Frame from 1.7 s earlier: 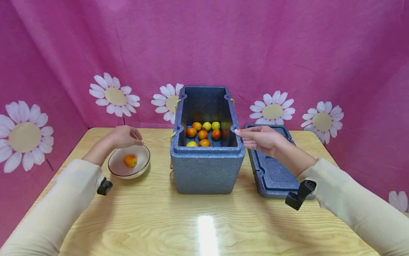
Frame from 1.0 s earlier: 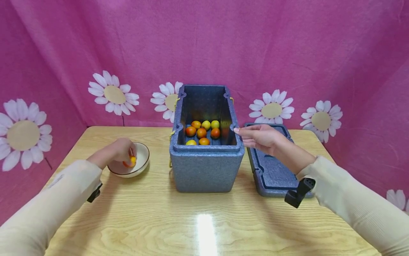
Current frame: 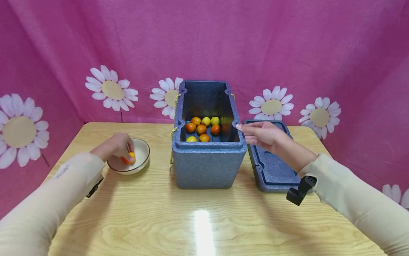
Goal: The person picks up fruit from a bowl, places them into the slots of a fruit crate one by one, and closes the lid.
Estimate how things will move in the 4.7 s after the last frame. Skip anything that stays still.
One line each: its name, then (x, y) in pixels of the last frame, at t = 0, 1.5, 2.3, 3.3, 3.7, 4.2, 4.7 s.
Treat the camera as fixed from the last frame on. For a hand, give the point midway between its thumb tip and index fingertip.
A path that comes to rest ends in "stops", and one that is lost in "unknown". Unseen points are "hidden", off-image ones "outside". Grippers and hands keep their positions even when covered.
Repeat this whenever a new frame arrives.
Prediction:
orange-red fruit: (129, 158) (131, 157) (139, 154) (152, 127) (155, 120) (168, 108) (185, 98)
left hand: (138, 156) (141, 157) (147, 152) (160, 128) (163, 120) (174, 108) (190, 97)

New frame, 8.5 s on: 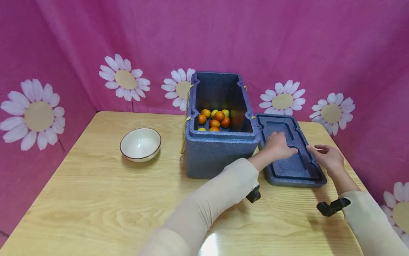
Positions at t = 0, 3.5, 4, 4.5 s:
blue-gray foam crate lid: (289, 149) (240, 93) (228, 83) (227, 78)
left hand: (290, 142) (207, 89) (193, 78) (191, 76)

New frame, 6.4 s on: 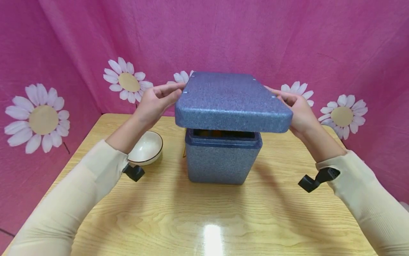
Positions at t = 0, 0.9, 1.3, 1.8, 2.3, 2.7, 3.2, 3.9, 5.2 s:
blue-gray foam crate lid: (230, 100) (225, 108) (225, 107) (225, 102) (224, 99) (223, 99) (224, 99) (223, 101) (223, 103)
left hand: (187, 91) (188, 109) (188, 120) (190, 117) (191, 113) (195, 110) (199, 109) (199, 116) (208, 87)

